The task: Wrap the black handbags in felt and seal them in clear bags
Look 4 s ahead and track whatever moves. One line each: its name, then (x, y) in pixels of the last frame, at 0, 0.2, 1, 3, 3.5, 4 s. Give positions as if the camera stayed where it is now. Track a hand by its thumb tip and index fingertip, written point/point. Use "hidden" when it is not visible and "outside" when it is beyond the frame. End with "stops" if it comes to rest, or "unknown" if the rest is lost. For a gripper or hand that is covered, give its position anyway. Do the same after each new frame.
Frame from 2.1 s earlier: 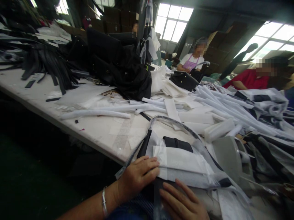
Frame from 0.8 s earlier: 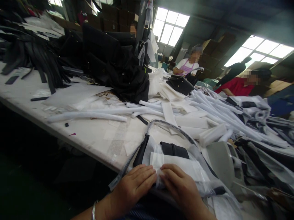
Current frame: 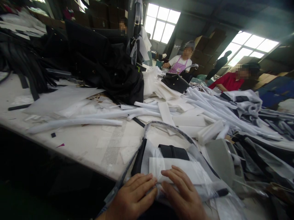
strip of clear tape: hidden hidden hidden (255, 188) (260, 194) outside
left hand: (150, 196)/(157, 192) (151, 196)/(157, 191) (152, 193)/(158, 186) unknown
right hand: (169, 188)/(163, 186) (164, 182)/(158, 182) (161, 176)/(162, 180) (269, 177)/(268, 177) (268, 201)/(263, 201) (265, 211)/(261, 212)

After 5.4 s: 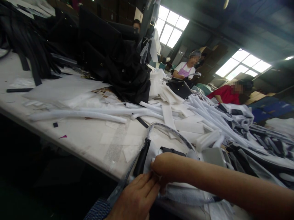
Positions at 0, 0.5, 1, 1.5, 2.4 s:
black handbag wrapped in white felt: (175, 185) (177, 180) (178, 178) (177, 175) (177, 174)
strip of clear tape: (156, 176) (158, 179) (158, 177) (160, 173) (161, 172)
left hand: (143, 197)/(162, 183) (153, 194)/(165, 188) (153, 192)/(161, 189) (155, 193)/(160, 189) (148, 190)/(160, 188)
right hand: (163, 194)/(157, 177) (162, 188)/(159, 175) (162, 177)/(160, 170) (159, 168)/(158, 156) (159, 159)/(159, 151)

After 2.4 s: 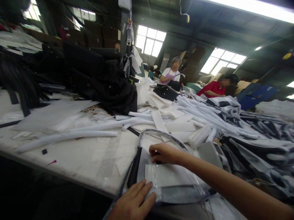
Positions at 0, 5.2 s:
black handbag wrapped in white felt: (170, 177) (200, 164)
left hand: (142, 200)/(154, 195) (214, 130)/(198, 136)
right hand: (153, 165)/(151, 157) (207, 138)/(192, 123)

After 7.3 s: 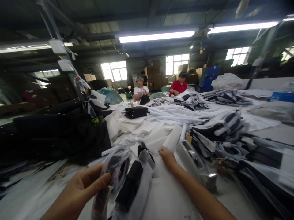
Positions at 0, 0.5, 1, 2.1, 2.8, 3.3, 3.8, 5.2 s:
black handbag wrapped in white felt: (132, 189) (120, 203) (116, 218) outside outside outside outside outside
small brown and white cardboard strip: hidden (165, 180) (161, 171) (99, 172) (96, 176) (99, 171) (108, 181) (105, 183)
left hand: (113, 171)/(116, 167) (109, 175)/(115, 170) (110, 179)/(118, 171) (105, 191)/(120, 183) (109, 187)/(117, 177) (110, 186)/(113, 165) (108, 188)/(111, 168) (109, 179)/(114, 174)
right hand: (157, 154)/(158, 150) (172, 189)/(172, 192) (163, 175)/(166, 175) (110, 182)/(118, 196) (103, 178)/(110, 190) (106, 176)/(112, 188) (120, 184)/(117, 170) (107, 190)/(115, 173)

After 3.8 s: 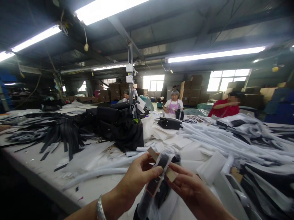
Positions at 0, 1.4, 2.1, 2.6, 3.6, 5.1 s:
black handbag wrapped in white felt: (161, 197) (163, 200) (165, 200) (168, 202) (172, 202) (170, 187)
small brown and white cardboard strip: (162, 164) (160, 165) (164, 169) (168, 171) (166, 170) (159, 163)
left hand: (164, 168)/(163, 157) (164, 163)/(163, 163) (166, 168)/(167, 163) (162, 178)/(173, 168) (172, 172)/(167, 166) (164, 164)/(158, 161)
right hand: (173, 170)/(165, 161) (165, 169)/(164, 162) (167, 165)/(169, 162) (167, 168)/(168, 166) (170, 174)/(173, 173) outside

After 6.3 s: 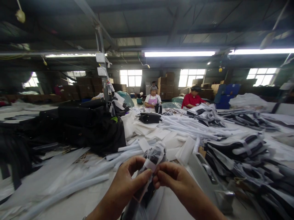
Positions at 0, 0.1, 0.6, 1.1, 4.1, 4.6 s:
black handbag wrapped in white felt: (148, 197) (148, 196) (151, 195) (153, 195) hidden (154, 161)
paper hang tag with string: hidden hidden hidden hidden (88, 152) (71, 130)
left hand: (153, 169)/(151, 167) (154, 170)/(151, 168) (154, 171)/(151, 170) (154, 171)/(151, 170) (90, 146)/(87, 145) (71, 125)/(71, 127)
right hand: (156, 171)/(153, 178) (156, 171)/(152, 172) (153, 167)/(150, 164) (154, 170)/(151, 169) unknown

